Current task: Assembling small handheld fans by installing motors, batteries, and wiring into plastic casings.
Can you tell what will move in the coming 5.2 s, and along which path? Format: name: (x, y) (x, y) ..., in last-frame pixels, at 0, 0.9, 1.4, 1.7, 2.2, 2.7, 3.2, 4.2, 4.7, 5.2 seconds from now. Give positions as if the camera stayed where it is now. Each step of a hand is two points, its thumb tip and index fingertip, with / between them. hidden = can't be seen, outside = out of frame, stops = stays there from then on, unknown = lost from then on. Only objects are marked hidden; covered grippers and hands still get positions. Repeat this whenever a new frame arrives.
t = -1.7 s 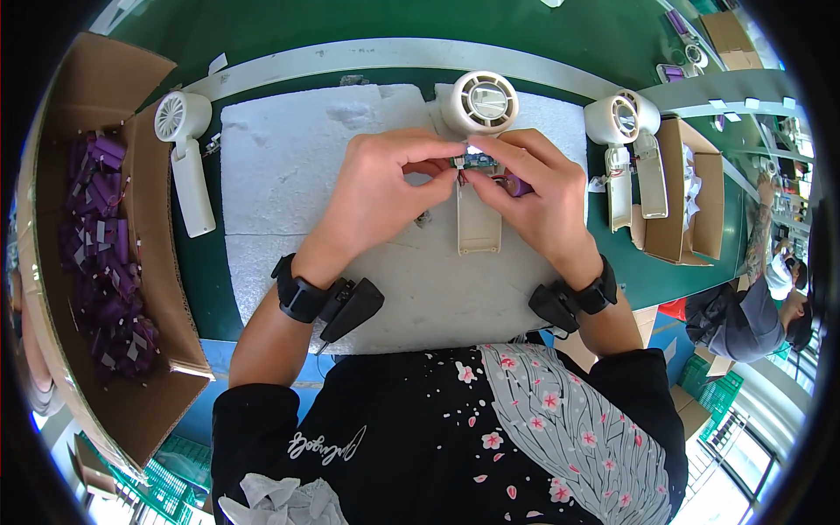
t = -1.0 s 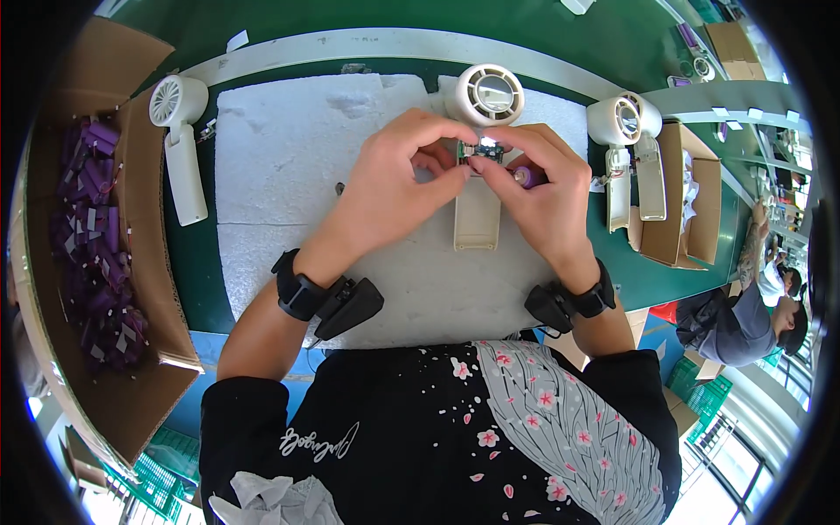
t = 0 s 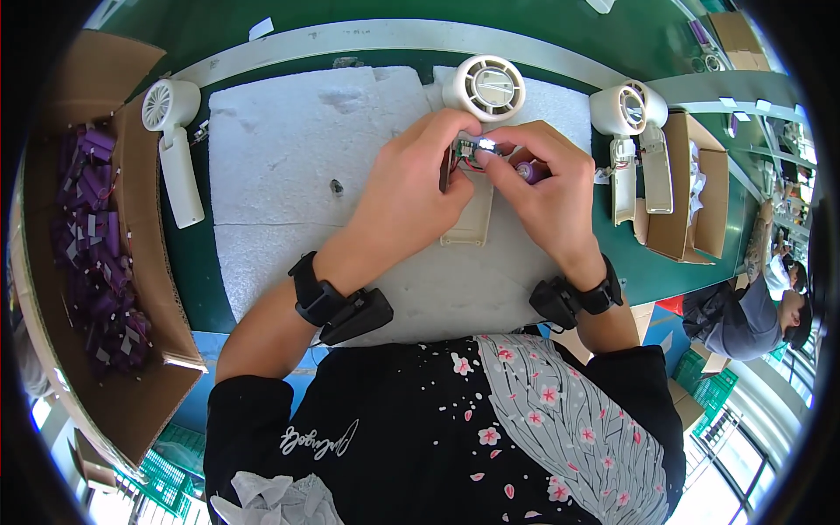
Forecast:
purple battery pack: (530, 169) (522, 177) (530, 173) (537, 225) (536, 211) (483, 214) (474, 203) (467, 193) (471, 194) (474, 201)
left hand: (462, 170)/(477, 129) (453, 171)/(465, 134) (453, 171)/(482, 149) (453, 167)/(480, 144) (457, 162)/(477, 132) (457, 160)/(479, 136) (453, 158)/(482, 133) (460, 191)/(478, 136) stops
right hand: (486, 159)/(490, 138) (485, 163)/(485, 139) (487, 173)/(500, 148) (512, 216)/(500, 172) (552, 266)/(503, 158) (492, 257)/(480, 165) (484, 238)/(486, 201) (478, 227)/(483, 182) (483, 232)/(480, 170) (483, 234)/(471, 168)

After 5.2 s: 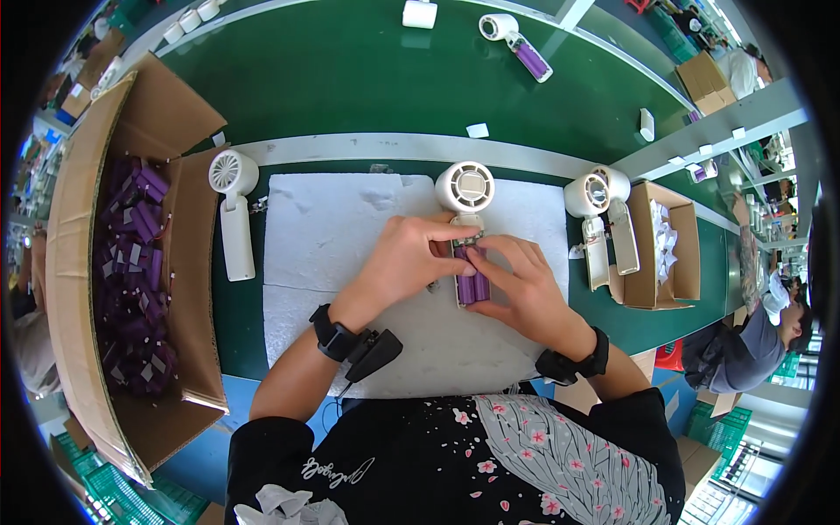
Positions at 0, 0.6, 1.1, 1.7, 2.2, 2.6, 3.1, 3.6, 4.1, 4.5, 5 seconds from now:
white handheld fan casing: (467, 223) (445, 234) (495, 59) (590, 129) stops
purple battery pack: (472, 276) (457, 278) (509, 82) (555, 88) stops
white handheld fan casing: (419, 14) (419, 14) (419, 14) (455, 8) (475, 223) (467, 276) (477, 278) (475, 255) stops
purple battery pack: hidden hidden hidden hidden hidden hidden (476, 261) (515, 266) (499, 275) hidden hidden
left hand: (462, 269)/(474, 228) (471, 266)/(486, 224) (465, 225)/(468, 194) (445, 205)/(446, 184) (166, 193)/(134, 189) (153, 197)/(130, 192) (487, 277)/(469, 229) (463, 288)/(457, 241) (455, 281)/(456, 262) (434, 278)/(454, 265) (454, 280)/(461, 264)
right hand: (481, 308)/(470, 254) (484, 296)/(475, 242) (510, 99)/(524, 71) (463, 14)/(498, 2) (481, 119)/(477, 128) (495, 204)/(495, 189) (504, 243)/(461, 234) (517, 213)/(502, 226) (474, 274)/(472, 259) (472, 283)/(470, 274) (480, 279)/(475, 263)

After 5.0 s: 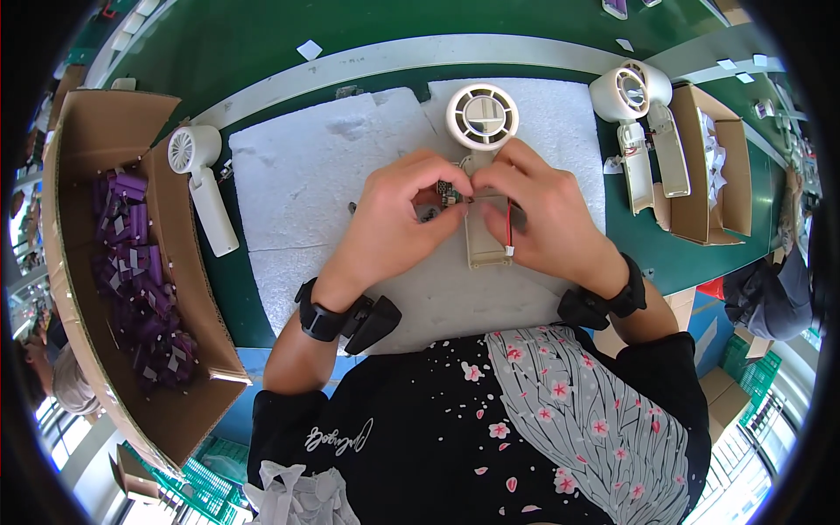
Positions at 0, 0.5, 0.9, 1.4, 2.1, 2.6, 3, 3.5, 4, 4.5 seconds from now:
left hand: (462, 211)/(466, 190) (480, 207)/(469, 194) (465, 200)/(467, 181) (451, 208)/(459, 167) (453, 202)/(469, 163) (456, 197)/(469, 160) (457, 195)/(469, 167) (459, 194)/(472, 161) (469, 206)/(480, 164) (465, 202)/(475, 165)
right hand: (494, 205)/(484, 187) (502, 192)/(491, 168) (487, 202)/(483, 191) (489, 203)/(484, 193) (490, 197)/(483, 171) (488, 194)/(480, 149) (488, 192)/(477, 152) (485, 188)/(485, 154) (495, 194)/(495, 173) (494, 191)/(495, 172)

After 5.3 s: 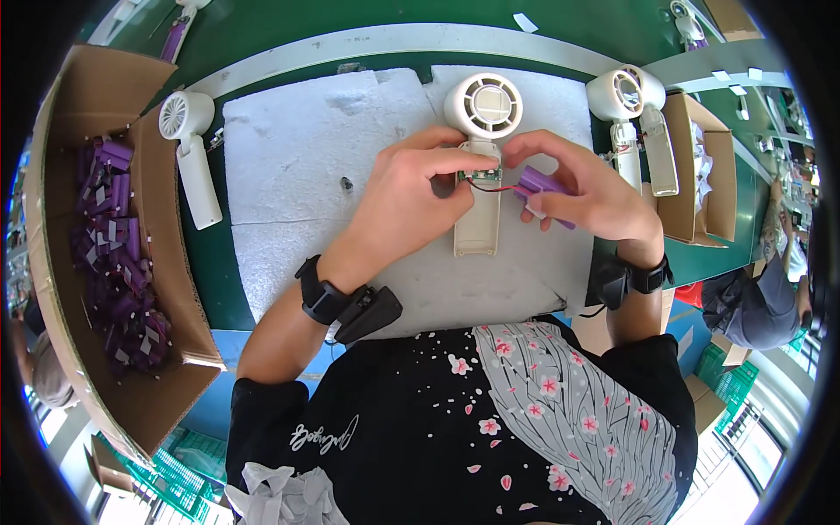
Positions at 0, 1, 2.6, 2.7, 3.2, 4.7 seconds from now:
white handheld fan casing: (480, 157) (460, 140) (456, 150) (463, 150) (475, 154) (467, 155)
purple battery pack: (546, 196) (510, 174) (518, 176) stops
left hand: (459, 184)/(491, 159) (454, 151)/(470, 131) (451, 164)/(467, 139) (452, 165)/(467, 139) (462, 176)/(477, 153) (459, 174)/(476, 157)
right hand: (526, 197)/(510, 163) (526, 198)/(531, 190) (589, 167)/(589, 153) (605, 162)/(604, 147) (503, 171)/(490, 145) (497, 185)/(482, 155)

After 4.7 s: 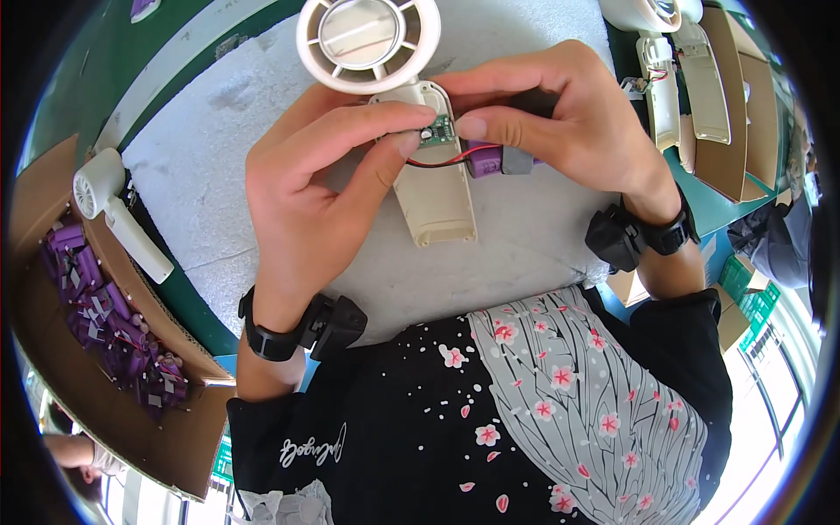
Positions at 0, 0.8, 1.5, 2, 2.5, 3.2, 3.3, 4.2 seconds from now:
white handheld fan casing: (412, 112) (192, 243) (158, 309) (185, 288) (245, 206) (236, 186) (232, 207) hidden
purple battery pack: (500, 156) (497, 215) (474, 232) (399, 245) (391, 224) (332, 253) (338, 270) hidden
left hand: (407, 142)/(423, 115) (377, 142)/(399, 91) (390, 139)/(406, 94) (372, 148)/(403, 97) (366, 149)/(402, 98) (402, 168)/(404, 82) (409, 172)/(412, 87) (194, 123)/(140, 96)
right hand: (469, 141)/(439, 101) (534, 238)/(427, 127) (512, 257)/(439, 155) (455, 231)/(413, 162) (444, 219)/(460, 204) (430, 205)/(417, 146) (433, 210)/(407, 135) outside

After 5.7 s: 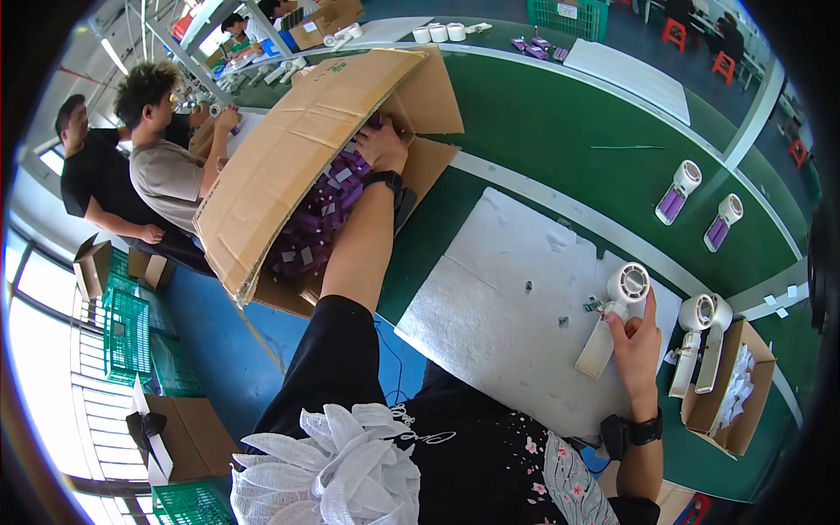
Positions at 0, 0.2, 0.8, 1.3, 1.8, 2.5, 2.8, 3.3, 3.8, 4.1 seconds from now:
purple battery pack: hidden hidden (443, 134) (629, 316) (651, 332) (647, 325) (634, 322) (618, 335) (609, 337) (606, 338)
left hand: (410, 133)/(386, 120) (409, 131)/(385, 119) (460, 137)/(445, 119) (633, 314)/(628, 301) (663, 316)/(660, 306) (606, 334)/(614, 315) (591, 313)/(598, 306) (592, 316)/(599, 305) (583, 309)/(601, 304) (579, 323)/(593, 319)
right hand: (614, 317)/(650, 282) (614, 316)/(651, 282) (634, 314)/(666, 285) (624, 324)/(635, 302) (638, 323)/(643, 315) (627, 322)/(643, 313) (616, 318)/(635, 312) (602, 323)/(614, 320) (595, 328)/(605, 319) (596, 329)/(604, 320)

